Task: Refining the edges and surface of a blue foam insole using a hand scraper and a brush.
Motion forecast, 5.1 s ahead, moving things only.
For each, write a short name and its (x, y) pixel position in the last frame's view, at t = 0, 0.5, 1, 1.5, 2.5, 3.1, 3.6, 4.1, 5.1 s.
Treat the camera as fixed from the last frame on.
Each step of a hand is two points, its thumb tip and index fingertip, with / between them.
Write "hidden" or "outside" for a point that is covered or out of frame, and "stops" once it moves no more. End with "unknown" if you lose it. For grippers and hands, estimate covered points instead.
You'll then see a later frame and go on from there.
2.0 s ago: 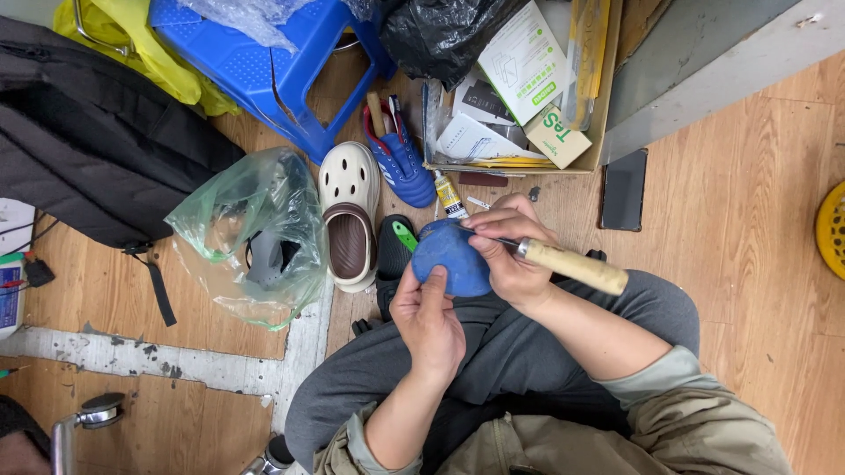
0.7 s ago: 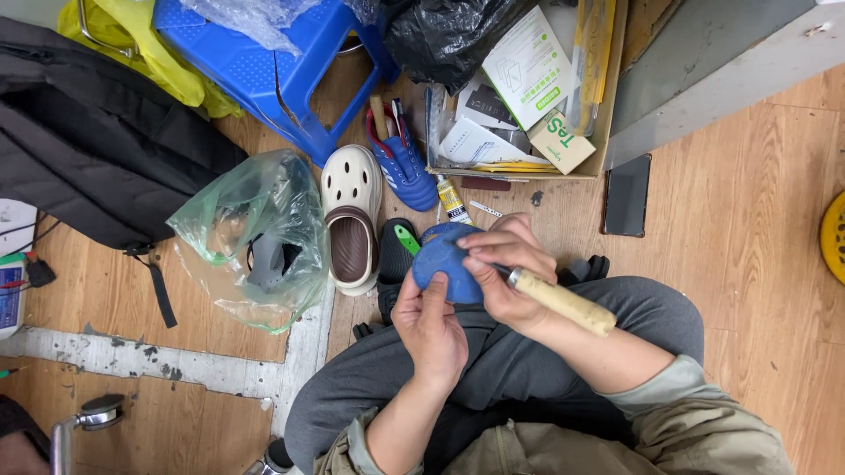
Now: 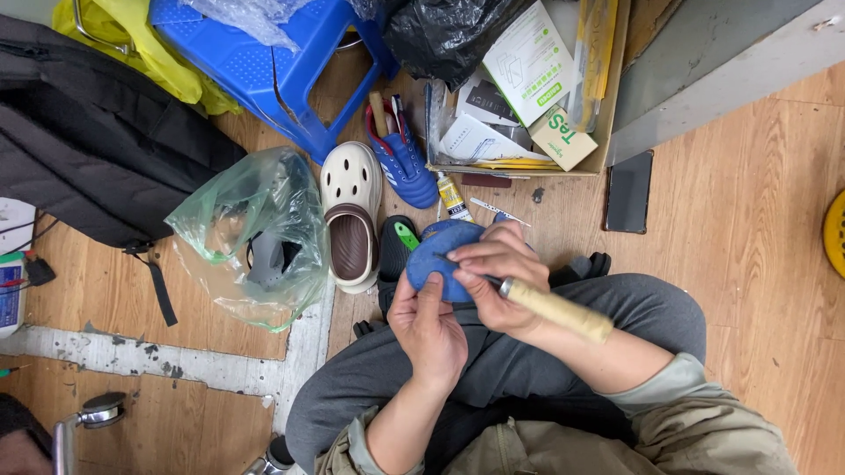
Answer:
blue foam insole: (444, 252) (467, 277) (465, 285) (471, 246) (484, 227) (489, 226) (489, 225) (492, 229) (489, 232)
wooden-handled scraper: (531, 297) (559, 266) (541, 275) (560, 287) (546, 302) (547, 307) (545, 328) (552, 316) (535, 336)
left hand: (434, 273)/(424, 252) (461, 298)/(450, 257) (461, 298)/(458, 257) (456, 292)/(449, 245) (461, 295)/(449, 252) stops
right hand: (450, 265)/(459, 270) (476, 259)/(484, 256) (462, 268)/(470, 265) (477, 268)/(483, 267) (474, 262)/(477, 265) (475, 263)/(479, 265) (466, 279)/(470, 285) (479, 267)/(483, 273) (465, 294)/(466, 304)

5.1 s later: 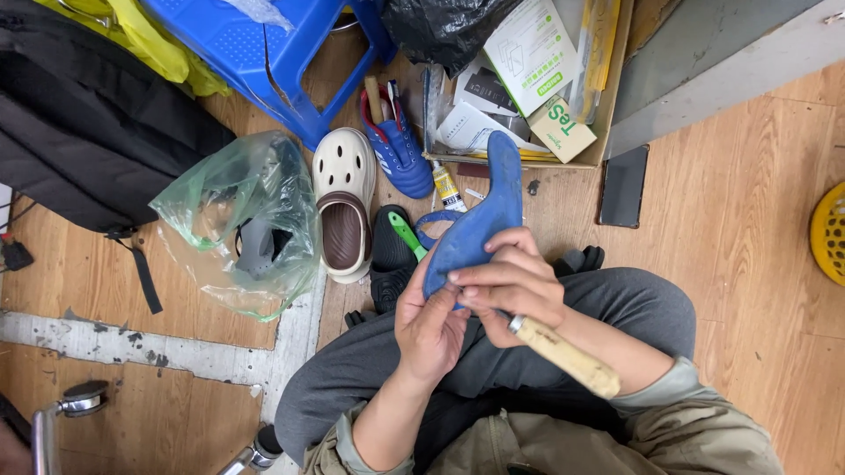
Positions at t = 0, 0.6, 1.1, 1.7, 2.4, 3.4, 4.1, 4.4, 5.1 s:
blue foam insole: (486, 223) (471, 238) (472, 239) (473, 239) (473, 239) (473, 241) (473, 242) (473, 241) (486, 268)
wooden-handled scraper: (535, 334) (541, 312) (541, 310) (537, 314) (539, 312) (540, 317) (537, 319) (542, 312) (555, 222)
left hand: (452, 286)/(446, 243) (457, 282)/(448, 238) (455, 283)/(449, 241) (454, 283)/(448, 243) (460, 278)/(453, 236) (456, 278)/(449, 236) (456, 278)/(449, 237) (454, 278)/(448, 238) (470, 272)/(456, 242)
right hand: (463, 289)/(463, 300) (464, 282)/(463, 283) (464, 281)/(466, 282) (461, 282)/(467, 286) (464, 284)/(463, 284) (463, 288)/(465, 289) (463, 291)/(463, 291) (466, 281)/(469, 283) (498, 201)/(507, 200)

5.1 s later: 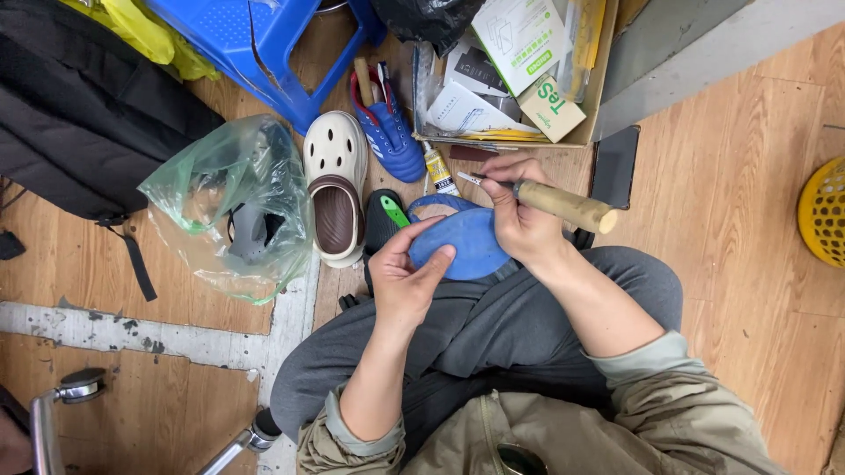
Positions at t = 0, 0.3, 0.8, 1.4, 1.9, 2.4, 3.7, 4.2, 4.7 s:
blue foam insole: (470, 243) (463, 252) (463, 252) (463, 252) (463, 252) (460, 250) (426, 291) stops
wooden-handled scraper: (539, 197) (517, 230) (512, 227) (517, 217) (512, 212) (520, 207) (536, 157) (477, 151) (480, 162)
left hand: (456, 249)/(441, 219) (374, 215)/(418, 241) (378, 214)/(406, 226) (390, 224)/(394, 203) (427, 225)/(401, 198) (451, 241)/(424, 226) (376, 230)/(462, 242) (395, 240)/(467, 252) (391, 234)/(461, 255)
right hand: (482, 176)/(491, 176) (465, 189)/(474, 197) (460, 191)/(468, 199) (463, 186)/(471, 194) (463, 182)/(471, 192) (468, 182)/(476, 189) (484, 206)/(474, 213) (461, 206)/(458, 220) (465, 219)/(462, 227)

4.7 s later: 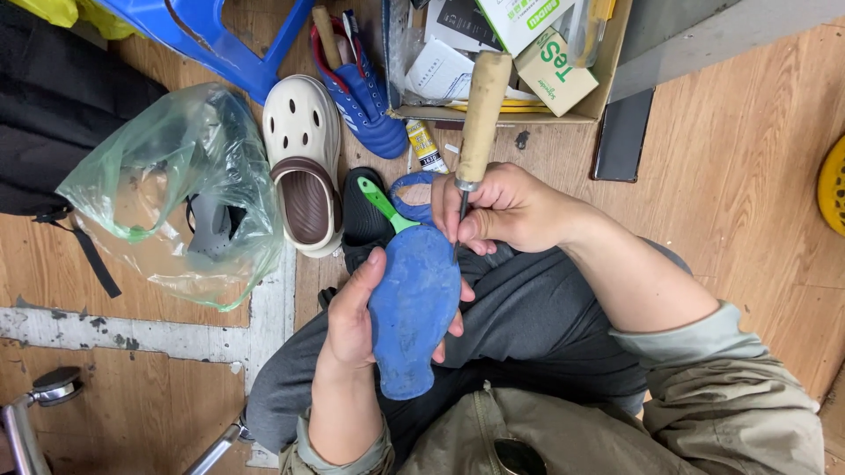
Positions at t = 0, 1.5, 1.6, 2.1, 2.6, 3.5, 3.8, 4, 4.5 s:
blue foam insole: (413, 307) (410, 300) (408, 299) (409, 297) (412, 294) (421, 280) (425, 275) stops
wooden-handled scraper: (473, 158) (467, 144) (465, 150) (467, 137) (470, 127) (508, 132) (539, 154) (557, 181) (553, 188)
left hand: (369, 246)/(452, 262) (365, 247)/(445, 259) (363, 246)/(445, 261) (357, 246)/(441, 271) (359, 245)/(445, 276) (369, 263)/(431, 218) (375, 260)/(432, 215) (375, 261)/(432, 213) (381, 265)/(435, 217)
right hand: (455, 231)/(452, 238) (450, 212)/(445, 222) (446, 219)/(444, 228) (444, 204)/(439, 215) (444, 192)/(439, 204) (459, 184)/(453, 199) (477, 192)/(466, 204) (483, 202)/(474, 207) (478, 208)/(472, 212)

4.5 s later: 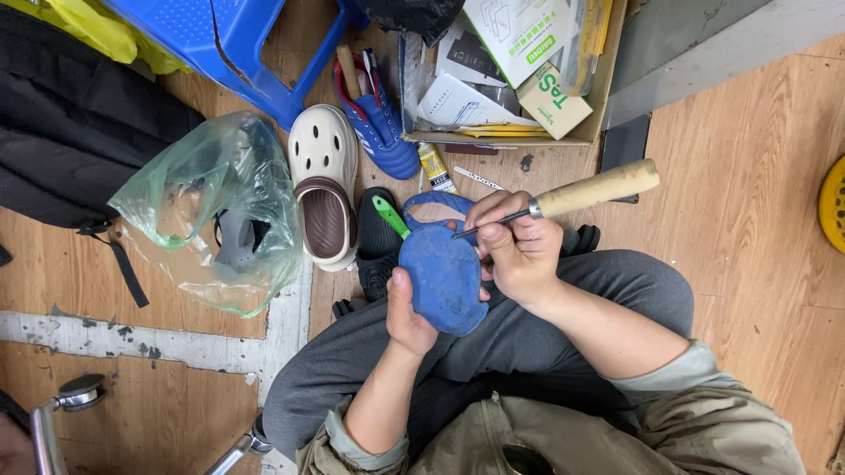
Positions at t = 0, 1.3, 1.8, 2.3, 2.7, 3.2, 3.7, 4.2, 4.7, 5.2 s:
blue foam insole: (442, 280) (444, 282) (449, 287) (451, 286) (448, 288) (447, 287) (450, 293) (447, 300) stops
left hand: (399, 271)/(448, 229) (395, 273)/(450, 235) (401, 269)/(462, 241) (400, 269)/(462, 237) (398, 268)/(461, 241) (402, 258)/(462, 265) (444, 283)/(465, 250) (439, 290)/(464, 261) (437, 293)/(469, 272) (436, 293)/(470, 273)

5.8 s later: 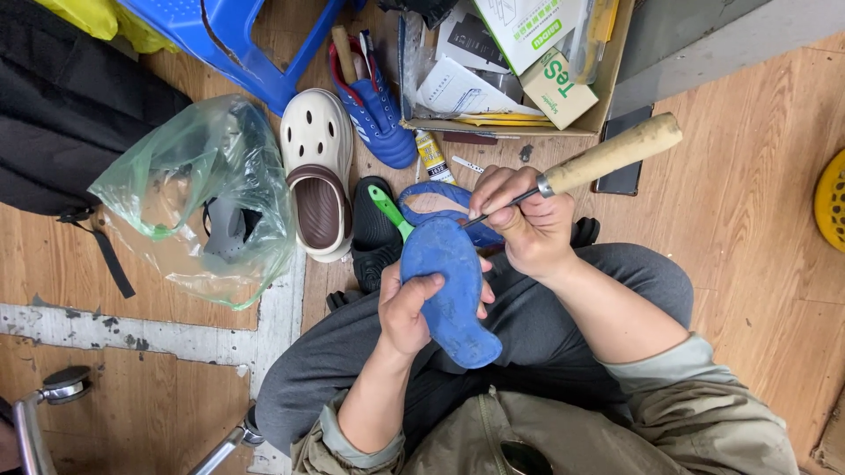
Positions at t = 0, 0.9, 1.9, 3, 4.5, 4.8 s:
blue foam insole: (448, 290) (449, 289) (449, 291) (462, 291) (462, 296) (473, 301)
wooden-handled scraper: (569, 174) (571, 180) (564, 184) (560, 173) (540, 179) (584, 185)
left hand: (438, 285)/(467, 260) (436, 283)/(462, 236) (446, 269)/(477, 259) (466, 273)/(478, 239) (440, 280)/(480, 259) (491, 285)/(488, 269)

